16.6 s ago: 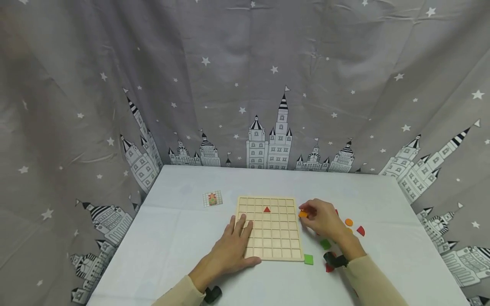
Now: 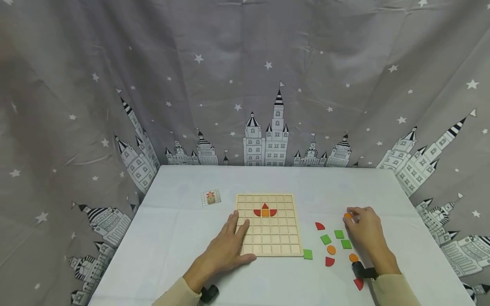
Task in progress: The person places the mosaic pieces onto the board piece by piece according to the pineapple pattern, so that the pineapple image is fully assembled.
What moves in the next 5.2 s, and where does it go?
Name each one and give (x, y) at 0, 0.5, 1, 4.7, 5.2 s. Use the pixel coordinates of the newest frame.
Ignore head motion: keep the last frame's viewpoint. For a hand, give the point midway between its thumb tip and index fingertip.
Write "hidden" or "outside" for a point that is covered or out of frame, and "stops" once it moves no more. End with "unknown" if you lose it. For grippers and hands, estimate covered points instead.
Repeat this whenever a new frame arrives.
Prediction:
orange round tile: hidden hidden (326, 210) (266, 220) (266, 220)

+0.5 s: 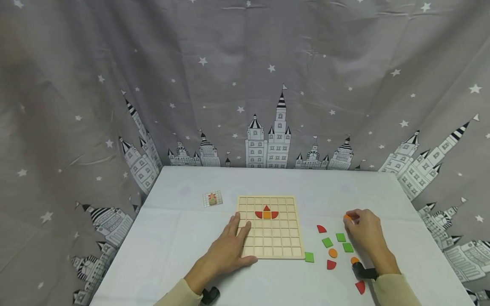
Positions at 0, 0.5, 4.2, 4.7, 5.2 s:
orange round tile: hidden (328, 213) (267, 222) stops

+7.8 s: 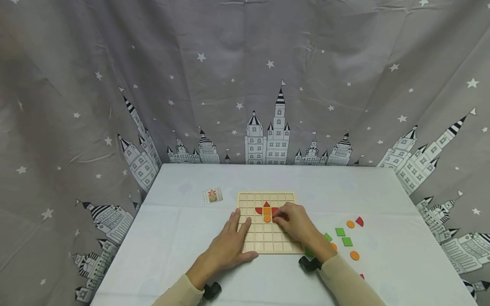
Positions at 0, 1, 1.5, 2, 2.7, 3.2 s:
red quarter-circle tile: (360, 222) (360, 222) (360, 222) (360, 221) (355, 217) (333, 210)

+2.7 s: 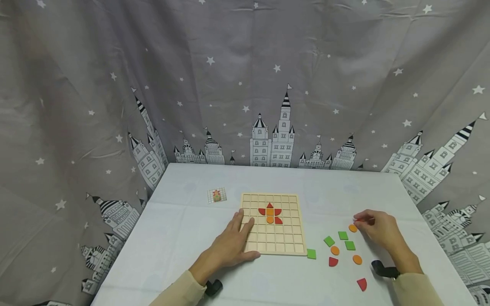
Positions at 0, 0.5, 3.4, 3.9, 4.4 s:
red quarter-circle tile: (358, 221) (336, 212) hidden (262, 220) (262, 221)
right hand: (339, 220) (317, 213) unknown

